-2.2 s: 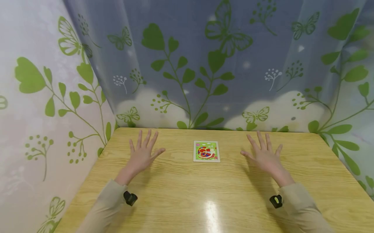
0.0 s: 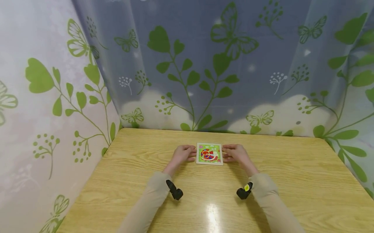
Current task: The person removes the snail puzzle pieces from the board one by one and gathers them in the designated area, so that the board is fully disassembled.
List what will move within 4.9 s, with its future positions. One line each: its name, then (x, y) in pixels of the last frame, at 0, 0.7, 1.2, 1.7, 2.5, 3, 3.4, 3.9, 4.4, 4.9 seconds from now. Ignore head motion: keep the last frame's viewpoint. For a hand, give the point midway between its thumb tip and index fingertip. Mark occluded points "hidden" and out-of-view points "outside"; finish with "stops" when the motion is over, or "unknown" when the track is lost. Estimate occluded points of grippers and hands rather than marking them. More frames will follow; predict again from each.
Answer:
square wooden snail puzzle board: (209, 154) (211, 158) (212, 164) (213, 168) (213, 172) (213, 173) (214, 175) stops
green and white corner puzzle piece: (216, 148) (218, 152) (219, 157) (221, 161) (221, 164) (221, 166) (221, 167) stops
green puzzle piece with red patch: (209, 148) (211, 152) (212, 156) (213, 161) (213, 164) (213, 165) (214, 167) stops
green puzzle piece with pink flower: (202, 148) (203, 152) (205, 156) (206, 161) (205, 164) (205, 165) (205, 167) stops
left hand: (194, 145) (195, 149) (196, 154) (197, 158) (197, 161) (196, 163) (196, 164) (197, 165) (198, 162) (210, 172)
right hand: (222, 146) (223, 150) (224, 155) (226, 159) (226, 162) (226, 163) (226, 164) (227, 165) (227, 164) (227, 159)

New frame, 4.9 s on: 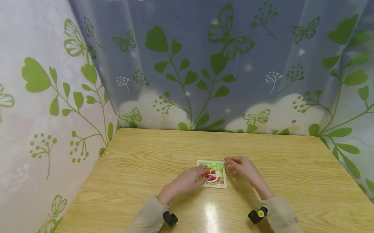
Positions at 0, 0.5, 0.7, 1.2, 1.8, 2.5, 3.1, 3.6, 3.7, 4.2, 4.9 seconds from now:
left hand: (207, 171) (206, 177) (206, 178) unknown
right hand: (224, 157) (221, 158) (221, 158) (221, 160) (219, 160) (219, 159) (219, 159) (219, 159) (219, 158) (217, 161) (217, 162)

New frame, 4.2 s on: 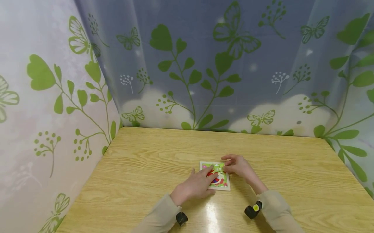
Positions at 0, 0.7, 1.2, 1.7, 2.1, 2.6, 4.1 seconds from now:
green and white corner puzzle piece: (221, 168) (221, 168) (221, 168) (221, 167) (220, 166) (223, 164) (271, 163)
right hand: (220, 162) (220, 163) (221, 163) (220, 164) (218, 163) (222, 160) (268, 158)

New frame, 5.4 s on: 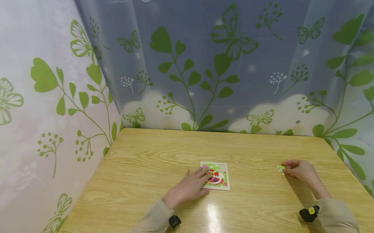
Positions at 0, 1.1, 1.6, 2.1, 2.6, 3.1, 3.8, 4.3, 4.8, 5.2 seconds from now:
green puzzle piece with red patch: (214, 168) (214, 168) (214, 168) (214, 168) (213, 167) (213, 167) (213, 166) (214, 163) (222, 159) (233, 160)
right hand: (279, 164) (241, 151) (223, 158) (217, 160) (216, 160) (215, 160) (214, 163) (214, 157) (222, 155) (232, 155)

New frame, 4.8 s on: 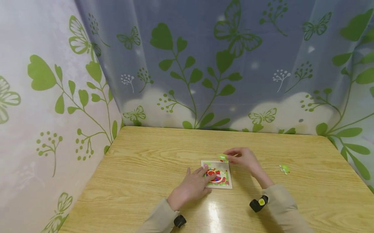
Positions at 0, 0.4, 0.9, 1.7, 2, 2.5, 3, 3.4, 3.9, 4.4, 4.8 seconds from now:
green puzzle piece with red patch: (223, 159) (234, 159) (257, 159) (267, 166) stops
right hand: (223, 154) (233, 154) (255, 154) (264, 161) (263, 162) (263, 162) (258, 150) (247, 149) (231, 151) (216, 155) (210, 159)

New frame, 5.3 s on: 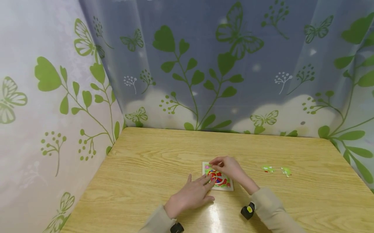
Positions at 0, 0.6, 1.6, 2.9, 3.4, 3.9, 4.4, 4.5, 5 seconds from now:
green puzzle piece with pink flower: (208, 168) (208, 168) (208, 168) (211, 165) (224, 162) (244, 163) (252, 167) stops
right hand: (210, 163) (212, 161) (211, 167) (211, 157) (222, 156) (241, 156) (250, 161) (250, 161) (247, 163)

